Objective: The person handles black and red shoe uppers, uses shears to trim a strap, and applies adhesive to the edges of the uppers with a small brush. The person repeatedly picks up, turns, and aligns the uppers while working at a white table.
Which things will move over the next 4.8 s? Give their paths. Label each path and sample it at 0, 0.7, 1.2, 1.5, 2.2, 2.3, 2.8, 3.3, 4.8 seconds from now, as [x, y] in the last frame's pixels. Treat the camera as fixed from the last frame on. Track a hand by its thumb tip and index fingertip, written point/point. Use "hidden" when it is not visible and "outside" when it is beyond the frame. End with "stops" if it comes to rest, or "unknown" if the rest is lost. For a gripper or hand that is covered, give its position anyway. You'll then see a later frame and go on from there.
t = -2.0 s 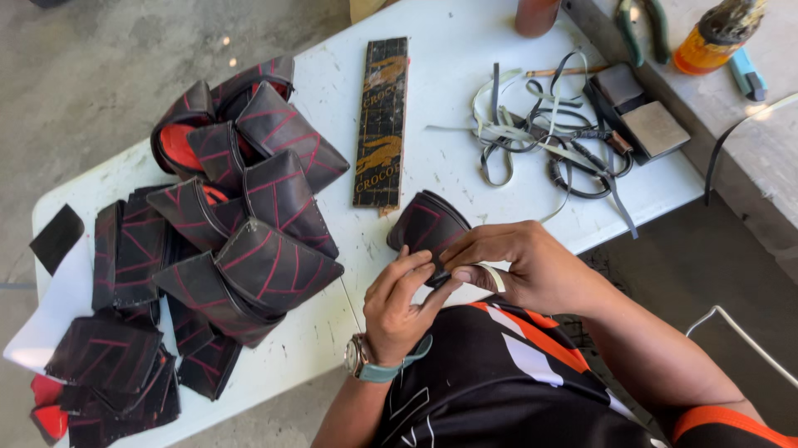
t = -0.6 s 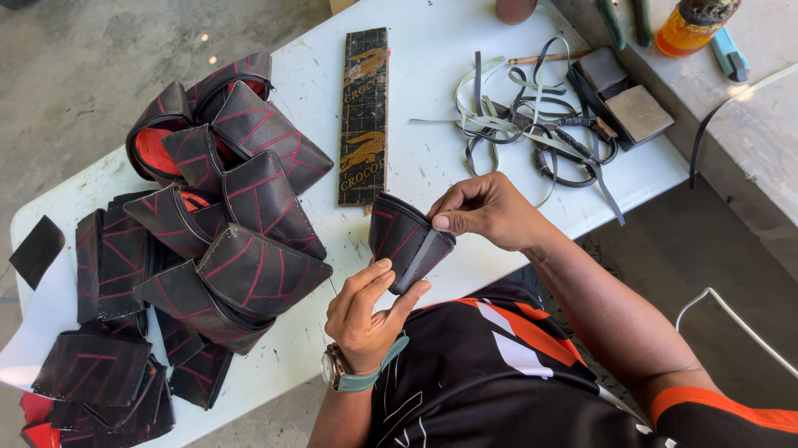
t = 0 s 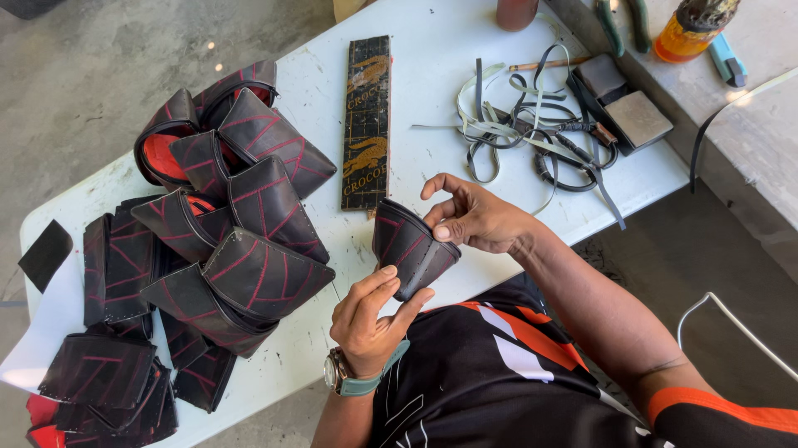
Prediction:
black pouch-shaped upper with red lining: [411, 249] [433, 344] [431, 328] [431, 331] [423, 324] [427, 324] [427, 319] [410, 278] [442, 225]
large metal shears: [557, 148] [557, 148] [557, 148] [557, 148] [545, 132] [557, 139] [583, 57] outside [535, 210]
tangle of black and white strips: [514, 117] [514, 117] [514, 117] [514, 117] [508, 111] [508, 109] [524, 102] [551, 71] [551, 71]
left hand: [429, 289]/[394, 282] [410, 290]/[376, 257] [452, 371]/[446, 328] [438, 384]/[435, 342] [423, 381]/[424, 339] [422, 378]/[428, 337] [422, 363]/[431, 336] [388, 319]/[379, 284] [420, 242]/[438, 211]
right hand: [437, 229]/[423, 196] [464, 375]/[388, 286] [465, 349]/[462, 341] [532, 208]/[537, 162] [551, 150]/[542, 128] [595, 148]/[576, 121] [622, 47]/[633, 33] outside [558, 221]/[560, 192]

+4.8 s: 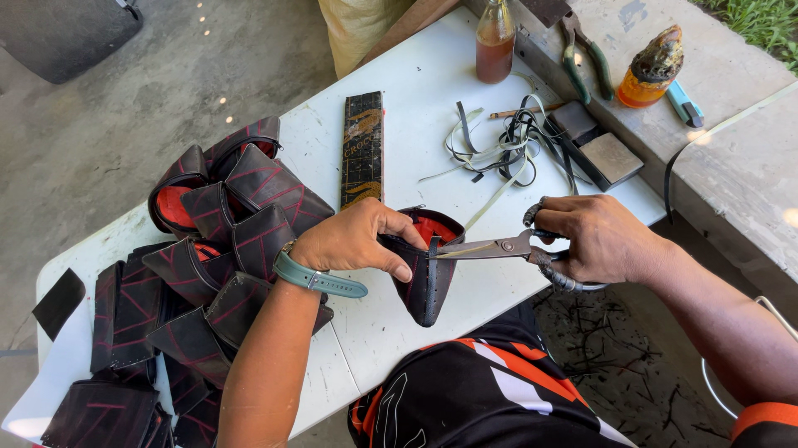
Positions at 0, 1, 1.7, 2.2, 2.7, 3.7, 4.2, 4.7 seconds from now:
black pouch-shaped upper with red lining: [426, 264] [390, 342] [395, 260] [405, 253] [408, 244] [406, 246] [395, 242] [414, 253]
large metal shears: [514, 248] [474, 211] [491, 160] stops
left hand: [406, 281]/[423, 251] [358, 362]/[359, 327] [405, 265]/[411, 237] [432, 272]/[437, 245] [427, 246]/[437, 223] [375, 233]/[427, 205] [411, 254]/[432, 233] [436, 277]/[445, 251]
right hand: [537, 257]/[538, 230] [493, 225]/[495, 211] [445, 220]/[402, 215] [442, 186]/[398, 193] [424, 159]/[406, 154] [413, 228]/[401, 203] [409, 256]/[409, 188] [464, 160]/[417, 135]

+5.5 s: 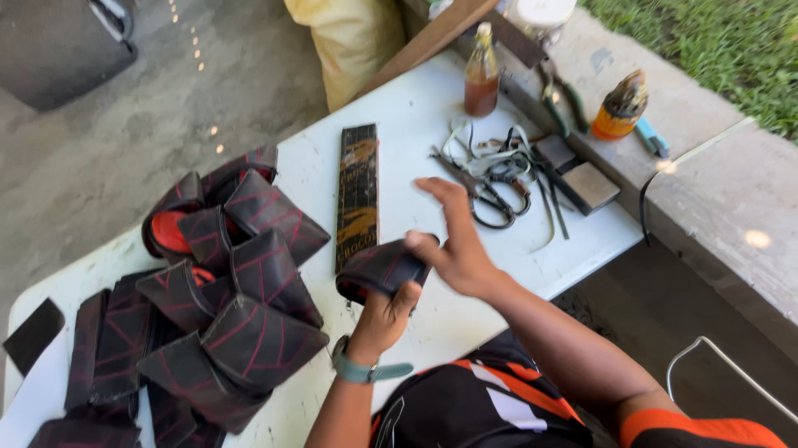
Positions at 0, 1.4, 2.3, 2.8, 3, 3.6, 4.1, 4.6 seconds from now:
black pouch-shaped upper with red lining: [385, 270] [410, 278] [393, 270] [409, 307] [411, 296] [402, 275] stops
left hand: [415, 280]/[421, 242] [434, 311]/[437, 265] [380, 246]/[419, 220] [436, 283]/[446, 284] [431, 285]/[436, 287] [419, 285]/[421, 284] [412, 289]/[410, 293] [381, 272]/[382, 249]
right hand: [407, 230]/[419, 171] [435, 197]/[387, 193] [395, 216]/[398, 175] [418, 262]/[412, 258] [432, 258]/[434, 257] [411, 246]/[419, 251] [418, 252]/[417, 252] [416, 244]/[412, 228]

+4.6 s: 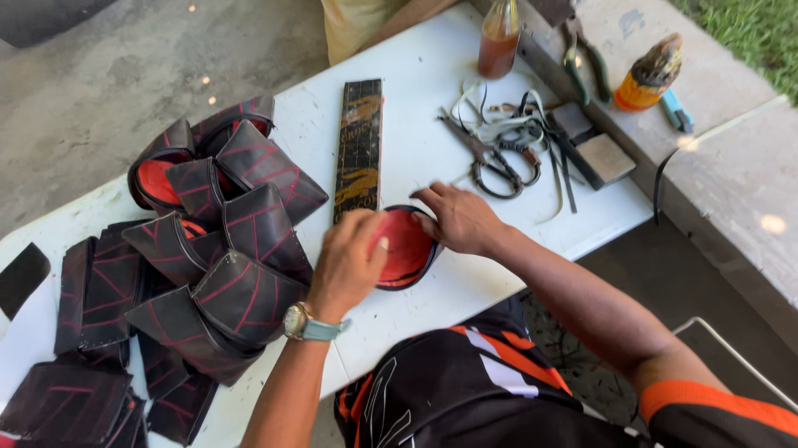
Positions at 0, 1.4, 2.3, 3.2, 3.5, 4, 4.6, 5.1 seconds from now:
black pouch-shaped upper with red lining: [401, 248] [412, 256] [418, 252] [415, 256] [413, 250] [414, 258] [434, 258] [429, 256]
left hand: [382, 242]/[384, 218] [374, 245]/[380, 220] [398, 246]/[404, 229] [414, 261]/[413, 265] [412, 268]/[406, 267] [382, 245]/[386, 226] [393, 242]/[401, 227] [393, 247]/[397, 231]
right hand: [419, 215]/[416, 199] [407, 278]/[403, 273] [444, 226]/[417, 198] [440, 225]/[421, 207] [441, 222]/[424, 206] [422, 253]/[400, 243] [421, 280]/[422, 276] [439, 282]/[435, 277]

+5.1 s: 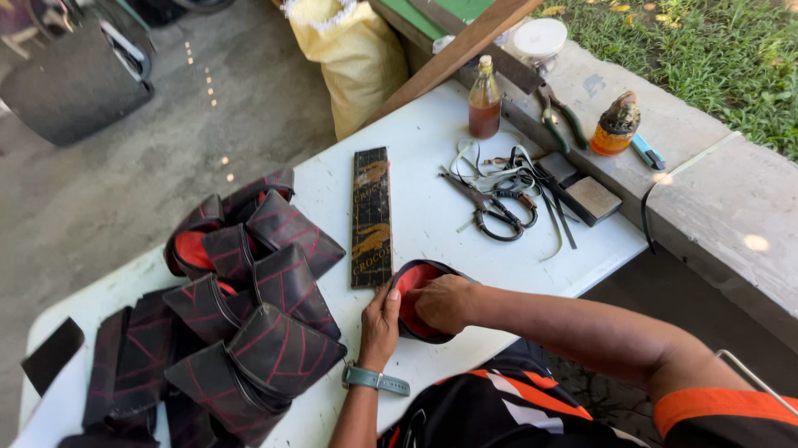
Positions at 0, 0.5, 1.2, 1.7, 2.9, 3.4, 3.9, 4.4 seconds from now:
black pouch-shaped upper with red lining: [429, 300] [428, 303] [426, 262] [416, 265] [432, 312] [433, 311] [436, 312] [417, 304]
left hand: [395, 292]/[398, 278] [394, 288]/[397, 274] [380, 272]/[406, 268] [370, 280]/[404, 269] [446, 313]/[440, 315] [430, 325]/[427, 328] [449, 307]/[438, 289] [360, 347]/[348, 278]
right hand: [440, 325]/[436, 321] [461, 321]/[462, 320] [486, 208]/[454, 189] [483, 207]/[438, 218] [458, 288]/[440, 266] [456, 283]/[439, 264] [453, 279]/[437, 263] [450, 260]/[427, 276]

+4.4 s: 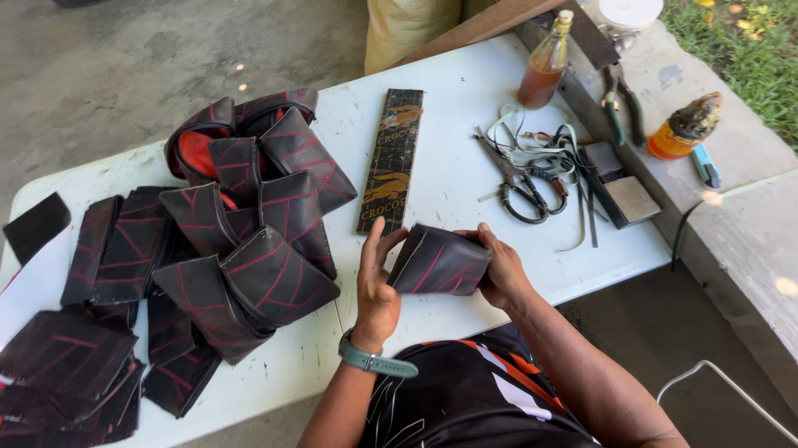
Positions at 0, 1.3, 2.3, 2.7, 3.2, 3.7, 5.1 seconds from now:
black pouch-shaped upper with red lining: [439, 261] [252, 152] [256, 160] stops
stack of flat black uppers: [67, 353] [67, 353] [46, 357] [52, 345] outside [496, 247] [493, 252]
glass bottle of amber adhesive: [545, 66] [545, 66] [545, 66] [545, 66] [545, 66] [545, 66] [437, 81]
black board with crocodile logo: [391, 162] [391, 162] [391, 162] [391, 162] [391, 162] [391, 162] [417, 190]
left hand: [388, 291]/[381, 218] [272, 300]/[255, 285] [89, 362]/[8, 416] [99, 352]/[43, 372] [61, 357]/outside [476, 266]/[455, 227] [433, 233]/[420, 201]
right hand: [485, 223]/[455, 235] [261, 187]/[295, 149] [222, 299]/[192, 249] [230, 322]/[190, 269] [281, 310]/[262, 226] [532, 187]/[532, 156] [434, 46]/[432, 22]

